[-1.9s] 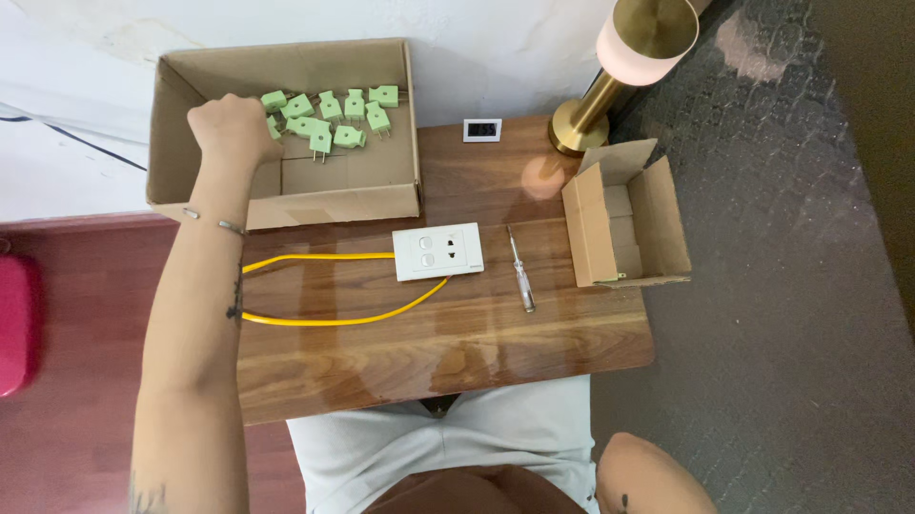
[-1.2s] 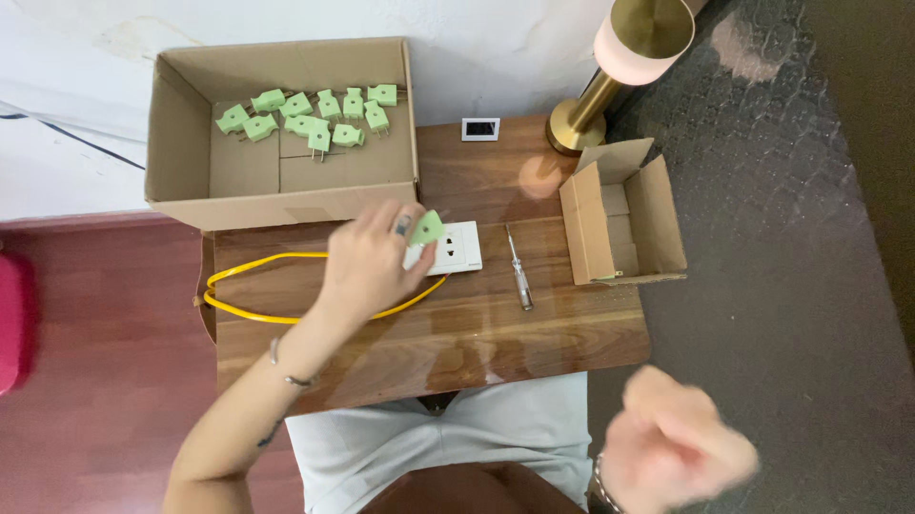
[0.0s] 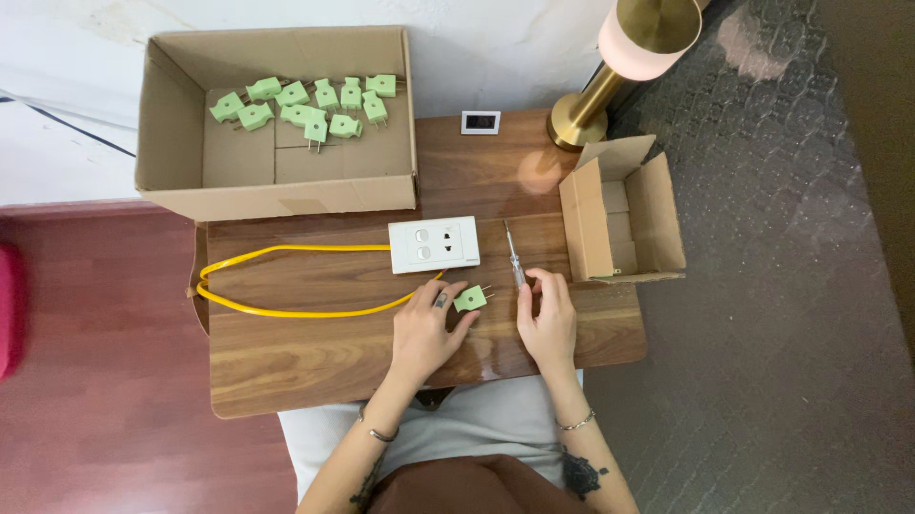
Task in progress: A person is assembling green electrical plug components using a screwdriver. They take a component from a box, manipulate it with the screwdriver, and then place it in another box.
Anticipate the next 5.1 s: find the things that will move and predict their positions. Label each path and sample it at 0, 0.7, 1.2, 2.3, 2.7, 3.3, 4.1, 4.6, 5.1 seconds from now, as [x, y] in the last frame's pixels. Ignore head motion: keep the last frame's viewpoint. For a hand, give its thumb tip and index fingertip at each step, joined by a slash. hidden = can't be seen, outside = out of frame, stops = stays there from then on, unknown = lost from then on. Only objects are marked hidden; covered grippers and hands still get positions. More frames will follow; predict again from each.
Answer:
clear-handled screwdriver: [516, 264] [517, 267] [527, 277] [494, 290] [492, 289] [482, 295] [490, 297] [494, 289] [475, 289]
right hand: [527, 286]/[527, 275] [507, 281]/[529, 279] [528, 290]/[539, 292] [482, 288]/[492, 285] [480, 289]/[492, 285] [470, 296]/[474, 288] [487, 306]/[478, 274] [478, 292]/[492, 280] [463, 294]/[465, 284]

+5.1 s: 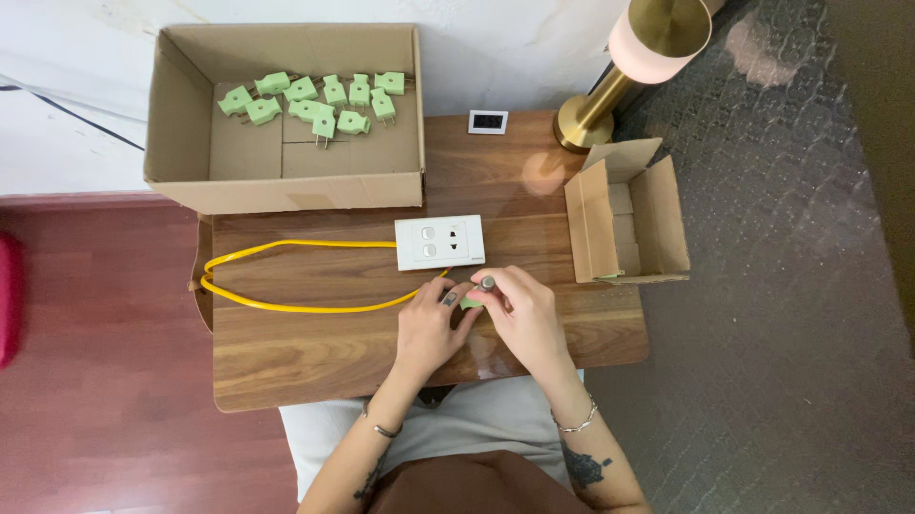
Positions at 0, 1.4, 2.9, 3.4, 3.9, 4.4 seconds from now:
right hand: [471, 292]/[474, 281] [499, 288]/[484, 281] [496, 294]/[483, 287] [475, 307]/[487, 281] [496, 292]/[479, 282] [482, 301]/[493, 288]

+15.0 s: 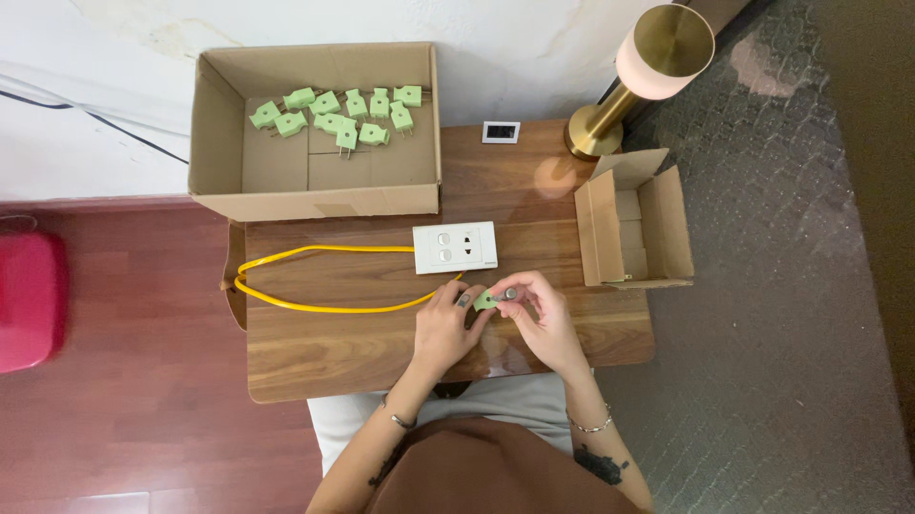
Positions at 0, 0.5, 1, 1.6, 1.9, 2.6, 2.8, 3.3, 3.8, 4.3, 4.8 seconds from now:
clear-handled screwdriver: [503, 296] [516, 295] [522, 271] stops
right hand: [498, 301]/[498, 282] [509, 302]/[519, 293] [527, 290]/[527, 289] [525, 292]/[522, 287] [504, 304]/[501, 295] [514, 296]/[509, 285] [507, 301]/[505, 288] [492, 319]/[490, 294] stops

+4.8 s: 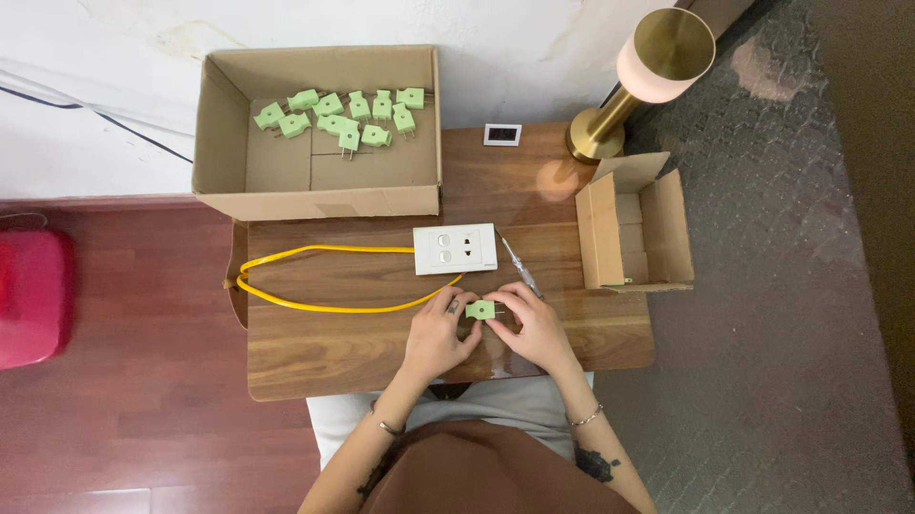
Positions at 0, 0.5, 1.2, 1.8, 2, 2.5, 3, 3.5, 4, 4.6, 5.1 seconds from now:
green plug cover: [480, 310] [487, 308] [496, 286] [495, 284] stops
right hand: [490, 323]/[485, 300] [494, 324]/[492, 298] [505, 299]/[505, 277] [504, 292]/[494, 276] [500, 292]/[491, 279] [502, 291]/[491, 279] [503, 292]/[492, 277] [508, 297]/[491, 281] [508, 303]/[502, 300] stops

